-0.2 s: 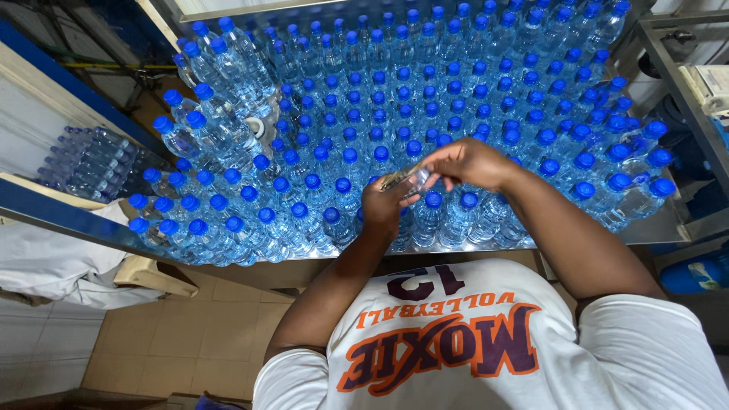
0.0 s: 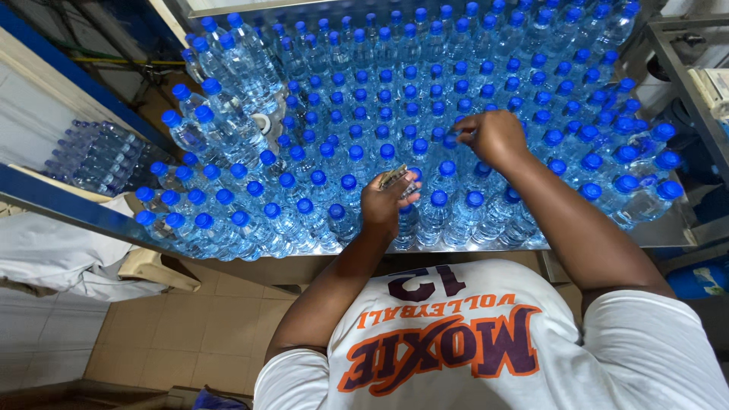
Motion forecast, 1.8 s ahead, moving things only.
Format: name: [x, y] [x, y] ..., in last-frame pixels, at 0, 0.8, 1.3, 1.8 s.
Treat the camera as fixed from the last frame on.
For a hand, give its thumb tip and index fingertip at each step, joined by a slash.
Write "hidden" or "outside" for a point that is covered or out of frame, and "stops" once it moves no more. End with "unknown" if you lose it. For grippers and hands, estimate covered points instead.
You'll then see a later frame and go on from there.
single clear plastic cap seal: [454, 132] [440, 128] [442, 132] hidden
right hand: [460, 138]/[457, 132] [447, 151]/[443, 140] [446, 156]/[442, 140] [416, 186]/[413, 174]

